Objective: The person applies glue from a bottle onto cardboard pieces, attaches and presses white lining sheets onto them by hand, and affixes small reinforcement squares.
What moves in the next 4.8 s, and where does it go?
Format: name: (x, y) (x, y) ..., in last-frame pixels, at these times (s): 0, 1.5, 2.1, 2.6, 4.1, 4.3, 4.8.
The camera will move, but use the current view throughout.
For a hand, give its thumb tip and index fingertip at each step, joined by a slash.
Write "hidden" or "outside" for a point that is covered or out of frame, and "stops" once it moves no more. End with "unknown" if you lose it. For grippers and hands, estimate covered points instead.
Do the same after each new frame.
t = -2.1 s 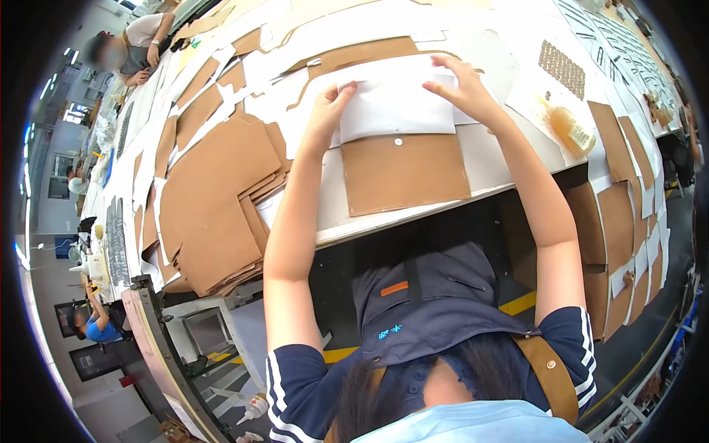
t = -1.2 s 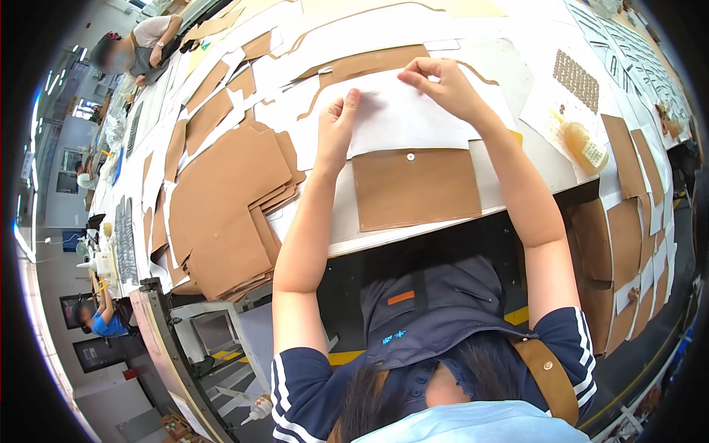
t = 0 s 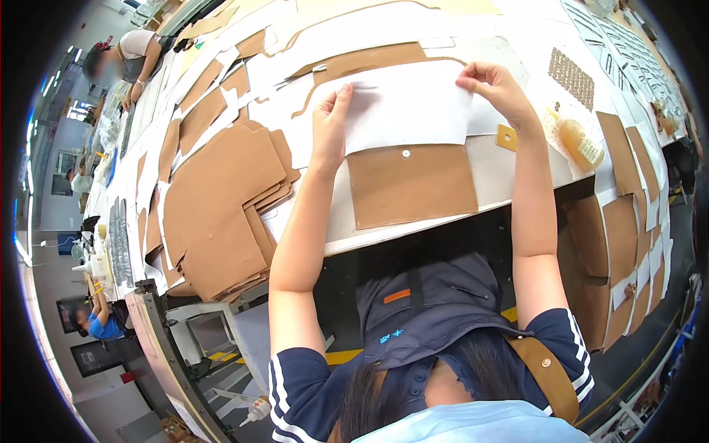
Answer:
white lining sheet: (403, 105) (400, 142) (406, 145) (405, 147) (389, 140) (391, 138) (395, 138)
left hand: (346, 85)/(360, 88) (349, 226)/(358, 221) (346, 227)/(360, 221) (344, 229)/(360, 221) (340, 165)/(336, 168) (354, 162)/(343, 166) (352, 164)/(342, 162)
right hand: (458, 77)/(457, 84) (475, 209)/(470, 203) (482, 214)/(478, 208) (475, 223)/(470, 210) (382, 210)/(379, 206) (380, 213)/(375, 212) (373, 223)/(370, 221)

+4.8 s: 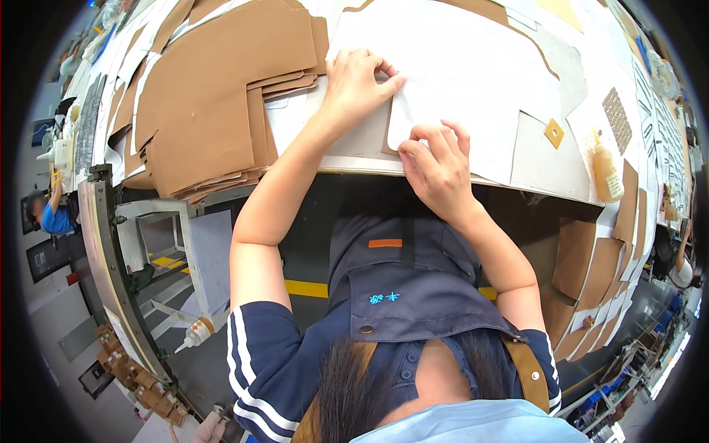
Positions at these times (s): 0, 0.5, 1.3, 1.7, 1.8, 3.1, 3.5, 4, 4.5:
left hand: (401, 82)/(387, 77) (401, 82)/(386, 76) (431, 174)/(447, 128) (426, 213)/(439, 149) (431, 210)/(440, 147) (383, 52)/(389, 29) stops
right hand: (406, 152)/(407, 149) (403, 160)/(402, 152) (451, 201)/(477, 150) (457, 208)/(487, 159) (461, 206)/(493, 160) (411, 148)/(427, 79) (405, 162)/(411, 92) (404, 157)/(410, 87) (399, 159)/(401, 87)

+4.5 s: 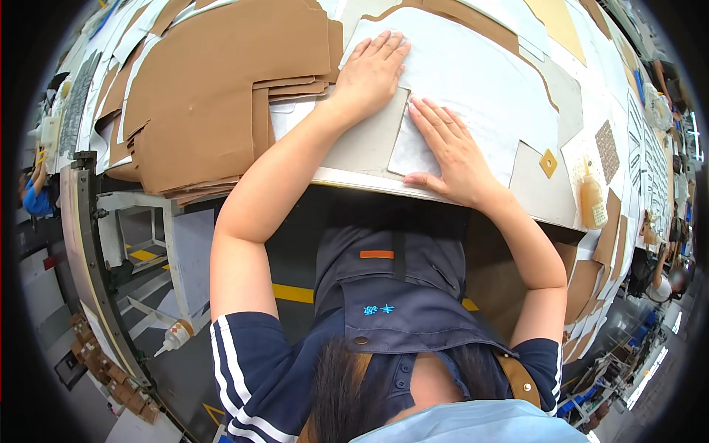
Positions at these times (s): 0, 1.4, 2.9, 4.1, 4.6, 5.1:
right hand: (404, 179)/(415, 108) (410, 143)/(428, 78) (410, 162)/(431, 95) (401, 156)/(441, 86) stops

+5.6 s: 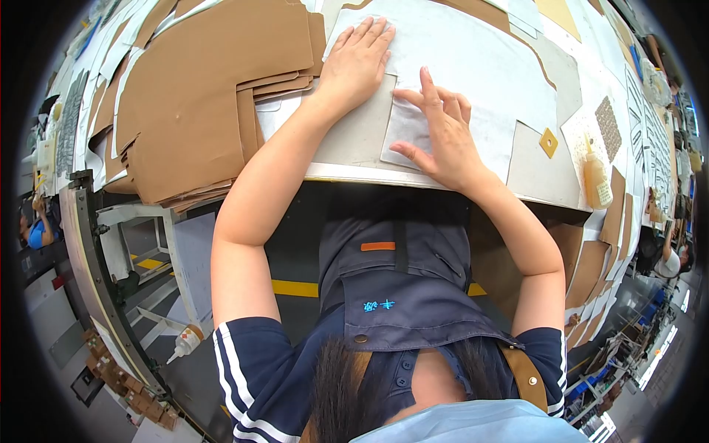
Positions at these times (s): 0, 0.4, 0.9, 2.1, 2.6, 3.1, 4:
right hand: (393, 148)/(422, 71) (392, 146)/(428, 69) (384, 138)/(426, 62) (398, 151)/(432, 82) stops

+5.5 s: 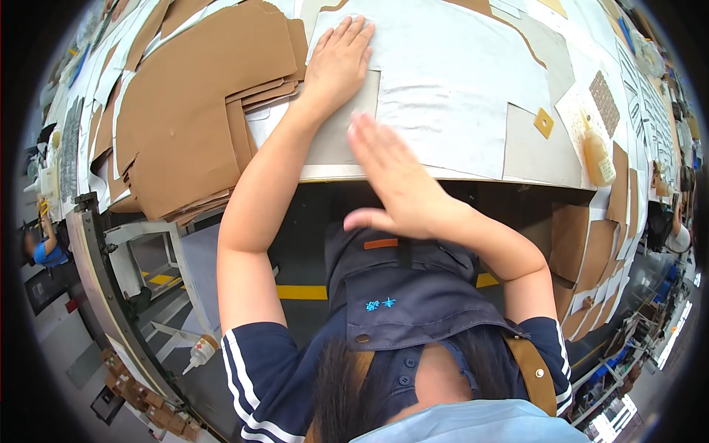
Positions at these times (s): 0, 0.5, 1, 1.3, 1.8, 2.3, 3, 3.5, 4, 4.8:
white lining sheet: (442, 69) (442, 69) (442, 69) (442, 69) (442, 69) (442, 69) (442, 69) (435, 64) (473, 78) hidden
left hand: (367, 48)/(372, 23) (368, 48)/(372, 24) (367, 48)/(371, 25) (369, 46)/(367, 18) (426, 111)/(415, 59) (469, 226)/(485, 165) (457, 160)/(433, 100) (434, 127)/(403, 74) (440, 168)/(446, 114) (468, 234)/(482, 226)
right hand: (348, 216)/(362, 127) (361, 185)/(379, 109) (361, 171)/(386, 93) (344, 236)/(346, 151) (444, 140)/(484, 90) (524, 152)/(564, 129) (548, 141)/(524, 121) (525, 97)/(513, 102) (547, 92)/(543, 93) (436, 130)/(428, 104)

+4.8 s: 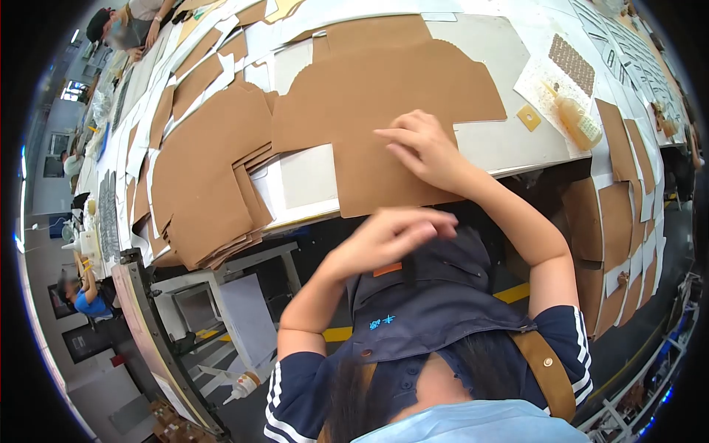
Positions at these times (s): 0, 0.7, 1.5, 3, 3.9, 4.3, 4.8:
left hand: (430, 231)/(449, 222) (376, 165)/(389, 137) (374, 164)/(388, 141) (378, 166)/(391, 144) (372, 164)/(389, 141) (367, 159)/(387, 138) (368, 167)/(386, 145)
right hand: (392, 151)/(378, 132) (414, 149)/(402, 137) (410, 153)/(404, 147) (413, 144)/(402, 141) (411, 144)/(402, 139) (417, 149)/(408, 142) (412, 155)/(404, 144)

